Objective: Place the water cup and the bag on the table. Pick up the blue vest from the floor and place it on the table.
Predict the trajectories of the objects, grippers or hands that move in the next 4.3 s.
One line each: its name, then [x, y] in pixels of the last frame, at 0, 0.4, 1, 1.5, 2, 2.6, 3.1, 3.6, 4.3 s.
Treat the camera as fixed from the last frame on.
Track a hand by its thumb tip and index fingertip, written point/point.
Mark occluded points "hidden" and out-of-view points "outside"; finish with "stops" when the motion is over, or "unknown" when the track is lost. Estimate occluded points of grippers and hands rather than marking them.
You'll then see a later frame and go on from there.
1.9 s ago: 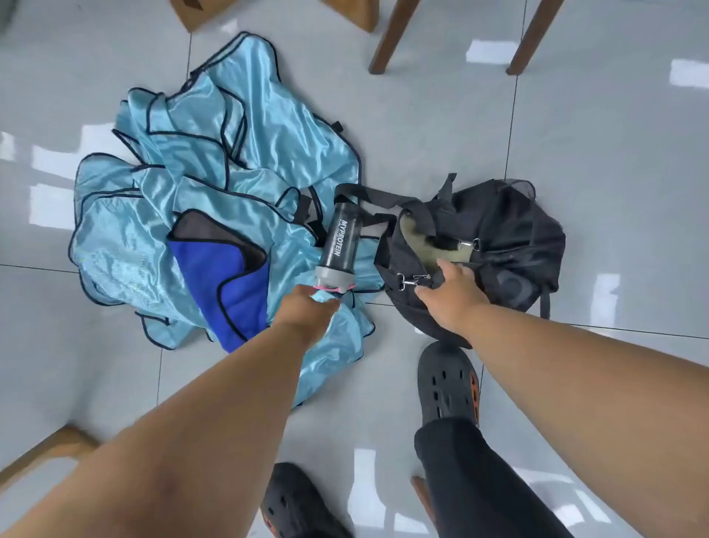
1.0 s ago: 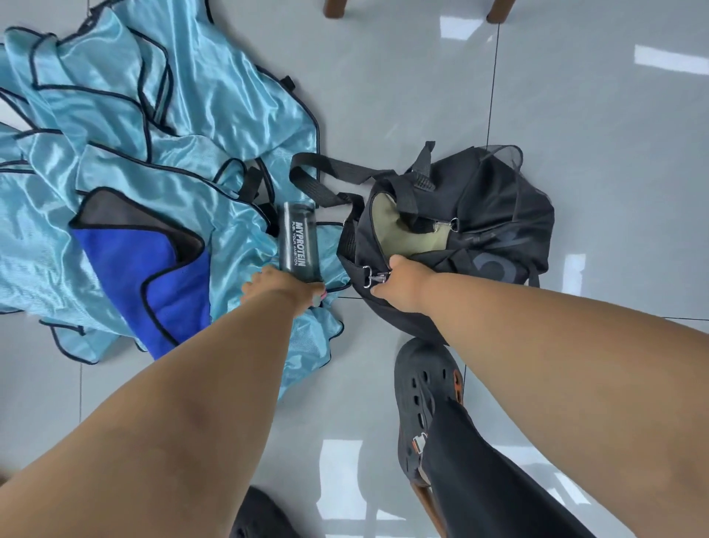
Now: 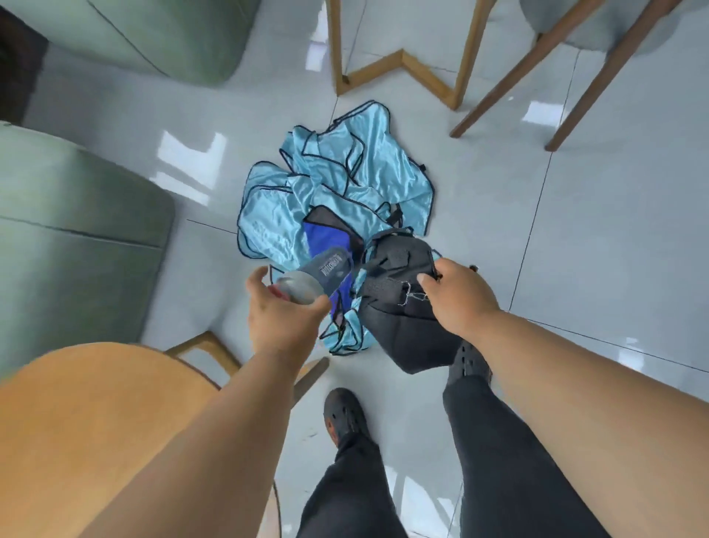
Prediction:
shaker bottle with pink cap: [314, 278] outside hidden hidden outside outside outside hidden hidden
black duffel bag: [408, 302] [255, 372] outside outside outside outside outside outside hidden
left hand: [325, 297]/[272, 269] [28, 514]/outside unknown
right hand: [424, 274]/[435, 291] [198, 359]/[231, 361] unknown

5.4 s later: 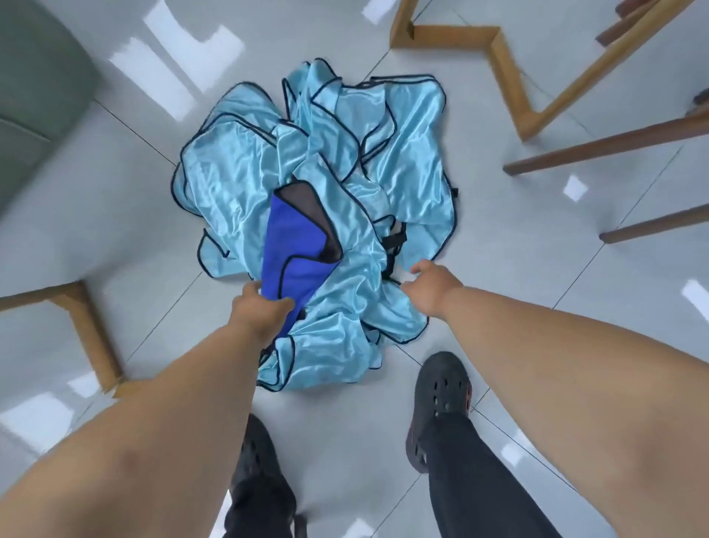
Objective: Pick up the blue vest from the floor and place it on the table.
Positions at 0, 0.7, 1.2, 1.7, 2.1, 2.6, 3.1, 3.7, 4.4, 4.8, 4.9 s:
blue and grey towel: [297, 244] [296, 242] [305, 243] [314, 234] [322, 267] [313, 260] [307, 260] [219, 300] hidden hidden hidden
bundle of light blue vests: [327, 216] [327, 216] [330, 228] [341, 224] [340, 233] [336, 239] [335, 245] [241, 254] hidden hidden hidden
left hand: [292, 303]/[262, 289] [311, 246]/[262, 239] [314, 258]/[326, 256] [318, 239]/[322, 236] [325, 272]/[307, 268] [312, 251]/[322, 260] [313, 264]/[323, 262] [9, 422]/[136, 323] unknown
right hand: [402, 285]/[411, 273] [368, 258]/[388, 207] [340, 276]/[337, 278] [351, 225]/[345, 233] [352, 264]/[393, 226] [358, 247]/[332, 263] [337, 248]/[326, 257] [119, 355]/[145, 325] unknown

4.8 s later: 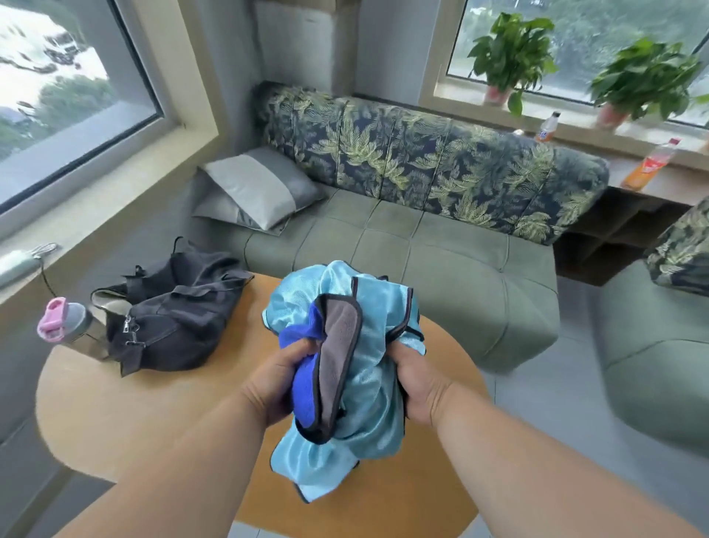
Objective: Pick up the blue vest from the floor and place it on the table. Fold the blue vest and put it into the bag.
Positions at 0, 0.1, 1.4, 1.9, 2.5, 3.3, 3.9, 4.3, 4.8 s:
blue and grey towel: [321, 364] [314, 355] [336, 376] [337, 371] [337, 362] [193, 377] [216, 358] [236, 371] [231, 369]
bundle of light blue vests: [357, 361] [348, 363] [374, 365] stops
left hand: [326, 349]/[340, 346] [315, 342]/[326, 341] [343, 362]/[344, 346] [328, 345]/[335, 337] [319, 345]/[326, 344] [158, 362]/[168, 349] [200, 336]/[197, 333] [219, 411]/[229, 395] [222, 419]/[223, 401]
right hand: [362, 339]/[343, 350] [348, 335]/[329, 346] [357, 387]/[358, 435] [381, 406]/[375, 411] [369, 391]/[369, 394] [327, 376]/[326, 373] [286, 373]/[289, 377] [283, 408]/[283, 403] [287, 442]/[290, 434]

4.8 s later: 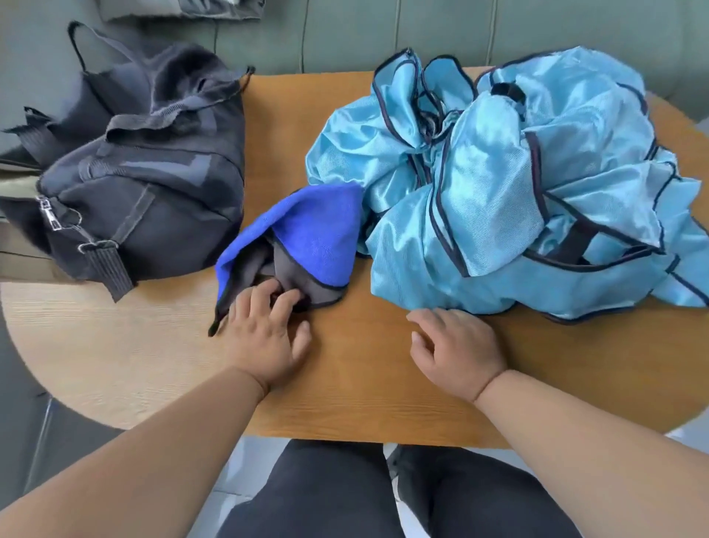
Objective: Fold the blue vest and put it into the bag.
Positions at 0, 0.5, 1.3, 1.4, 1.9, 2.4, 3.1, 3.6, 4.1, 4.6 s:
light blue vest with black trim: hidden hidden hidden hidden hidden [451, 279] [440, 327] [381, 391] [294, 367] [293, 351]
left hand: [303, 323]/[292, 297] [306, 326]/[293, 297] [307, 335]/[301, 304] [304, 335]/[301, 304] [304, 344]/[300, 317] [413, 345]/[416, 293] [338, 324]/[345, 337] [283, 378]/[291, 399] [175, 372]/[198, 352] [221, 379]/[178, 344]
right hand: [417, 333]/[414, 319] [419, 337]/[415, 323] [426, 345]/[426, 327] [427, 354]/[432, 329] [458, 368]/[467, 341] [500, 376]/[511, 351] [496, 376]/[519, 349] [409, 414]/[446, 353] [360, 405]/[421, 353] [317, 361]/[337, 323]

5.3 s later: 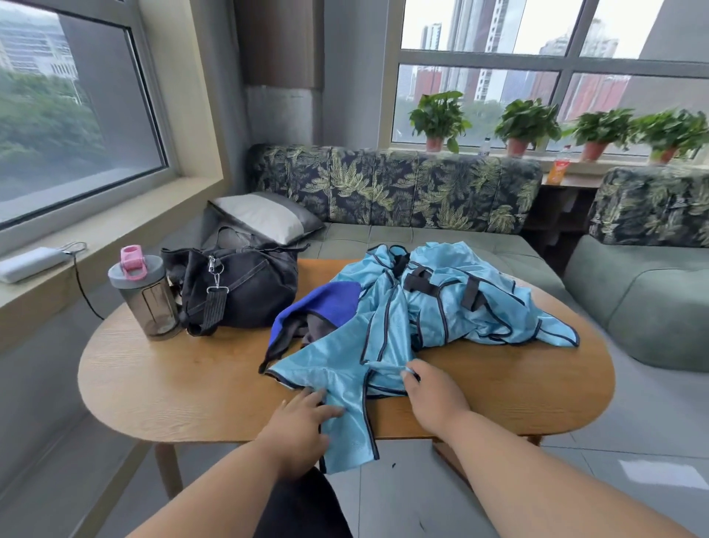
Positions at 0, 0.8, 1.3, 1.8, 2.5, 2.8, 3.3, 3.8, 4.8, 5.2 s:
light blue vest with black trim: [349, 366] [358, 365] [374, 353] [373, 350] [368, 347] [369, 343] [388, 354] [385, 372] [382, 381] [377, 381]
left hand: [324, 432]/[346, 400] [322, 439]/[352, 398] [328, 332]/[340, 342] [332, 324]/[351, 328] [320, 293]/[345, 296] [311, 249]/[335, 244] [380, 203]/[395, 206] [395, 216]/[406, 219] [381, 234]/[388, 225] [351, 228]/[352, 223]
right hand: [406, 370]/[412, 387] [420, 382]/[415, 396] [430, 333]/[427, 348] [434, 306]/[422, 315] [433, 284]/[422, 294] [449, 241]/[429, 250] [409, 205]/[403, 212] [390, 211]/[407, 210] [397, 244]/[440, 274] [359, 305]/[357, 288]

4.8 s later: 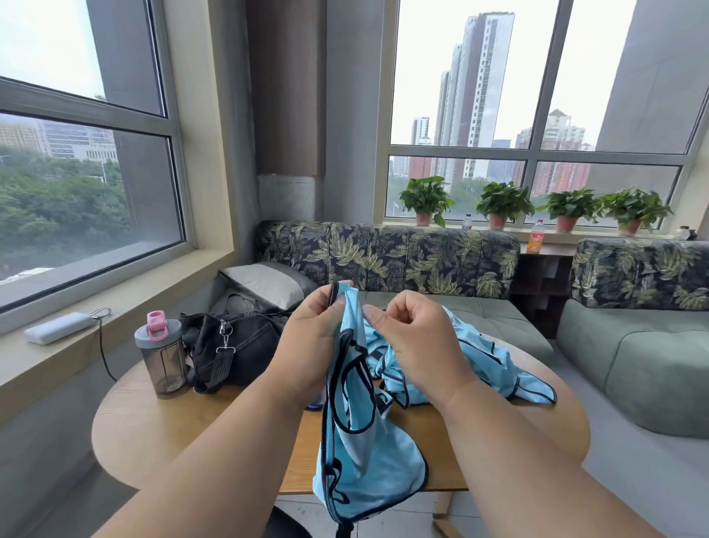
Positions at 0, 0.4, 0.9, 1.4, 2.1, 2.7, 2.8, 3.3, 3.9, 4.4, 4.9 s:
light blue vest with black trim: [359, 416] [355, 418] [351, 418] [351, 420] [346, 424] [356, 428] [357, 430] [357, 417] [363, 422] [367, 424] [370, 425]
left hand: [356, 301]/[361, 295] [335, 297]/[336, 293] [329, 297]/[333, 296] [340, 305]/[342, 306] [333, 307]/[337, 306] [349, 317]/[358, 321] [350, 320]/[358, 325] [331, 312]/[335, 298] [329, 323]/[332, 304] [340, 327]/[355, 326] [351, 324]/[356, 319]
right hand: [366, 308]/[397, 329] [340, 353]/[339, 341] [346, 341]/[349, 335] [359, 335]/[349, 328] [332, 348]/[338, 339] [349, 345]/[345, 349] [349, 343]/[347, 348] [378, 319]/[374, 329] [382, 317]/[379, 329] [385, 315]/[380, 329] [388, 317]/[385, 334]

